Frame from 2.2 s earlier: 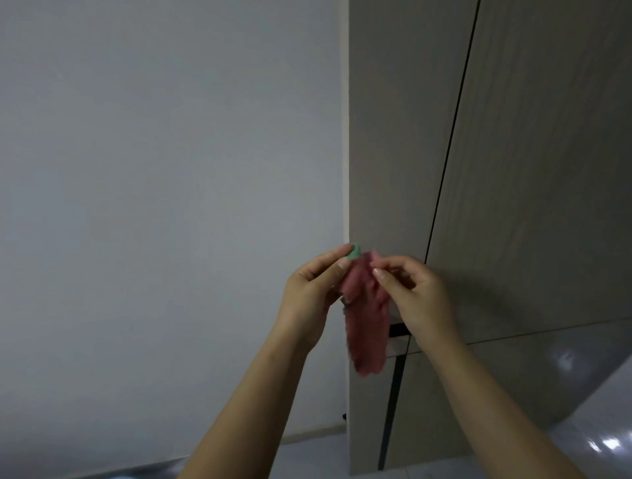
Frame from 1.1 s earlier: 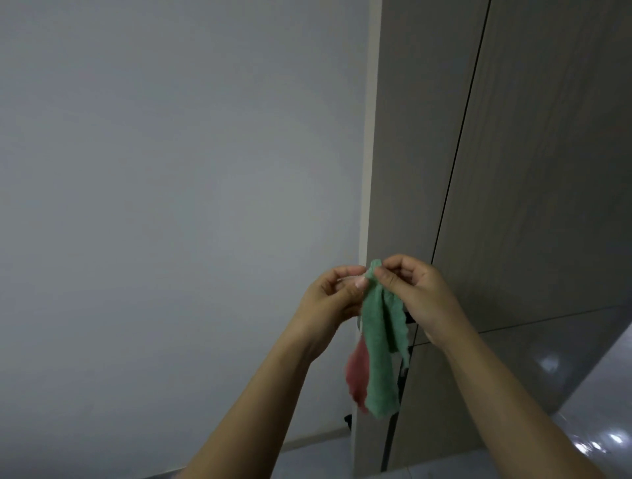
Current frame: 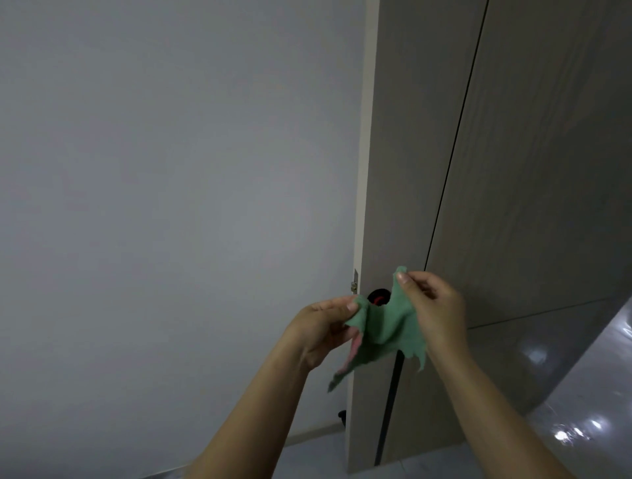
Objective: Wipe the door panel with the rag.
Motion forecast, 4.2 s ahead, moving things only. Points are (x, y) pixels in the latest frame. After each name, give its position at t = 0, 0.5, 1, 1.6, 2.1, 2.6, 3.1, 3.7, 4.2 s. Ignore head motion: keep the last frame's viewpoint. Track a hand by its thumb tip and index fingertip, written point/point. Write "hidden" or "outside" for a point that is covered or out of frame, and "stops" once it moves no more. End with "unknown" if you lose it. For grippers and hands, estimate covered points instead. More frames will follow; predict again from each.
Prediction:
pink and green rag: (383, 328) (369, 336) (364, 342) (438, 219) outside outside outside outside outside
left hand: (357, 309)/(364, 303) (362, 298)/(369, 295) (347, 292)/(365, 281) (405, 162)/(430, 159) outside outside outside outside outside
right hand: (398, 273)/(399, 276) (382, 299)/(370, 304) (377, 305)/(361, 308) (460, 157)/(464, 150) outside outside outside outside outside

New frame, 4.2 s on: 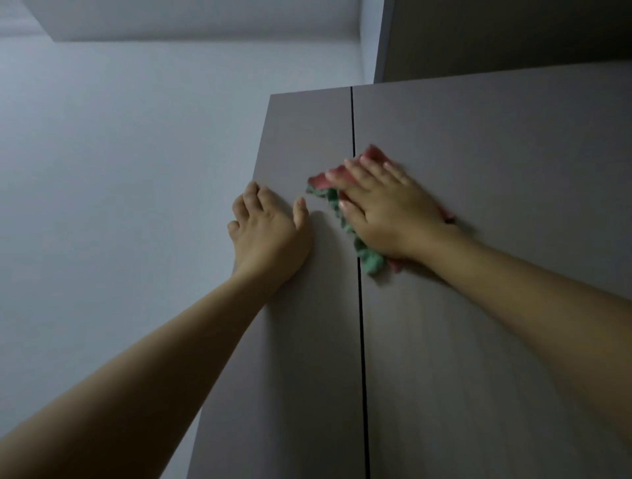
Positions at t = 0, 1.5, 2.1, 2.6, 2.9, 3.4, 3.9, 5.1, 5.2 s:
pink and green rag: (377, 207) (471, 183) (517, 181) (600, 242) outside outside outside outside outside
left hand: (297, 197)/(260, 186) (317, 207)/(313, 177) (394, 193)/(385, 163) (459, 198)/(425, 171) (508, 190)/(463, 165) (629, 247)/(565, 225) (628, 255)/(564, 226) outside outside
right hand: (341, 193)/(333, 157) (431, 164)/(447, 137) (483, 157)/(478, 130) (570, 221)/(538, 182) (605, 162)/(598, 135) outside/(616, 173) outside outside outside

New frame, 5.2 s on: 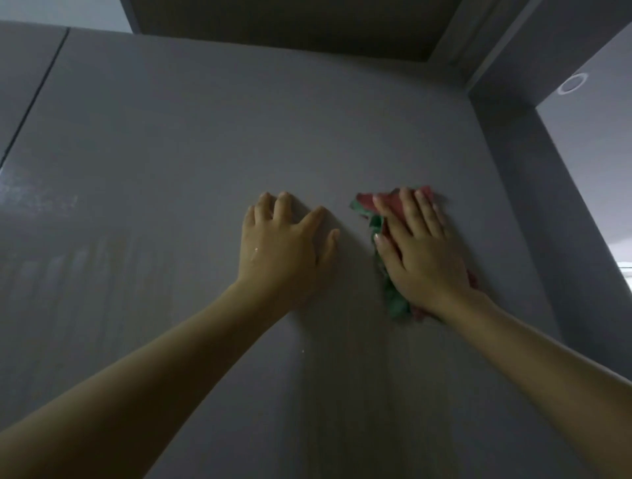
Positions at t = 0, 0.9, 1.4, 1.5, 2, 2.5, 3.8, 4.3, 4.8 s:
pink and green rag: (413, 251) (456, 267) (455, 289) (463, 271) (459, 255) (423, 252) (316, 234) (232, 270) (157, 287)
left hand: (335, 226)/(321, 197) (353, 245)/(318, 213) (354, 249)/(320, 207) (352, 249)/(318, 210) (347, 250)/(317, 209) (313, 245)/(315, 197) (212, 256)/(220, 203) (48, 328)/(42, 277) outside
right hand: (379, 231)/(382, 193) (422, 247)/(427, 212) (418, 271)/(422, 231) (427, 249)/(431, 214) (425, 233)/(435, 202) (394, 228)/(415, 208) (282, 211)/(306, 183) (188, 253)/(206, 212) (101, 283)/(115, 237)

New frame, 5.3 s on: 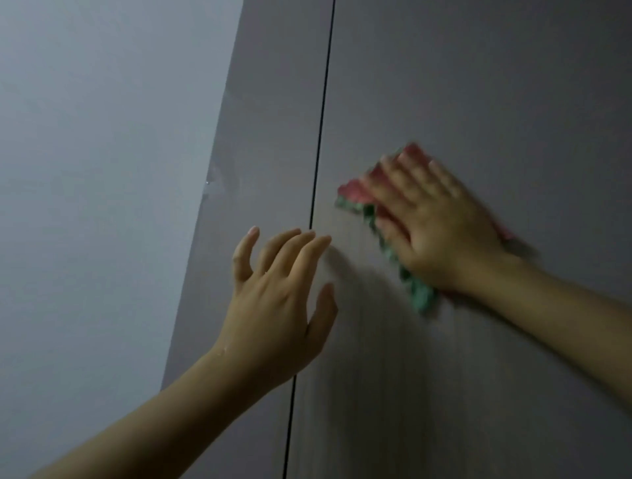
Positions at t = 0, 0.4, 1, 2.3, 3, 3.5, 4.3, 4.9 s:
pink and green rag: (421, 225) (364, 251) (312, 164) (292, 325) (357, 324) (401, 261) (480, 289) (604, 253)
left hand: (332, 279)/(325, 243) (251, 298)/(248, 254) (217, 311)/(224, 262) (190, 329)/(200, 298) (204, 326)/(189, 296) (255, 311)/(221, 263) (337, 318)/(317, 255) (425, 314)/(392, 253)
right hand: (381, 215)/(373, 167) (326, 247)/(315, 204) (272, 152)/(281, 113) (259, 313)/(255, 266) (318, 309)/(331, 257) (358, 253)/(371, 202) (432, 271)/(435, 221) (547, 229)/(563, 182)

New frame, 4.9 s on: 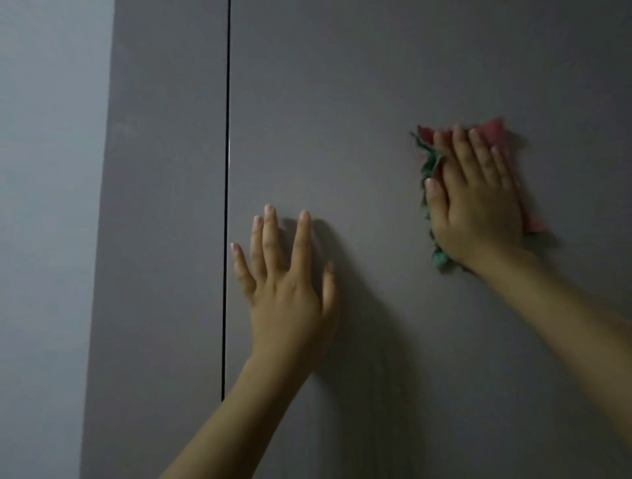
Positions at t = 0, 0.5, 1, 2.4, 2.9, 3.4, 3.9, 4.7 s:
pink and green rag: (476, 193) (531, 230) (606, 217) outside outside outside outside outside
left hand: (330, 260)/(303, 208) (394, 279)/(360, 220) (448, 282)/(408, 224) (585, 313)/(526, 261) (589, 314)/(526, 262) (582, 316)/(527, 261) (591, 331)/(534, 270) (495, 362)/(457, 301)
right hand: (434, 176)/(448, 133) (485, 217)/(494, 169) (563, 196)/(579, 153) outside outside outside outside (605, 354)/(618, 308)

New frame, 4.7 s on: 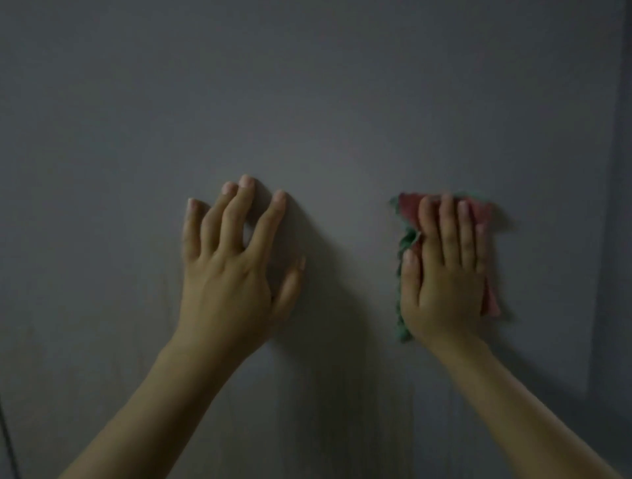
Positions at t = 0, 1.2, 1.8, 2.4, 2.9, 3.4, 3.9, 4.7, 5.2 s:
pink and green rag: (444, 261) (272, 306) (216, 260) (144, 264) (28, 289) outside outside outside outside
left hand: (296, 254)/(271, 194) (149, 254)/(146, 195) (21, 296)/(18, 234) outside outside outside outside outside outside
right hand: (413, 241)/(434, 197) (235, 303)/(227, 253) (179, 247)/(182, 192) (101, 249)/(126, 192) outside outside outside (3, 299)/outside (152, 320)/(144, 273)

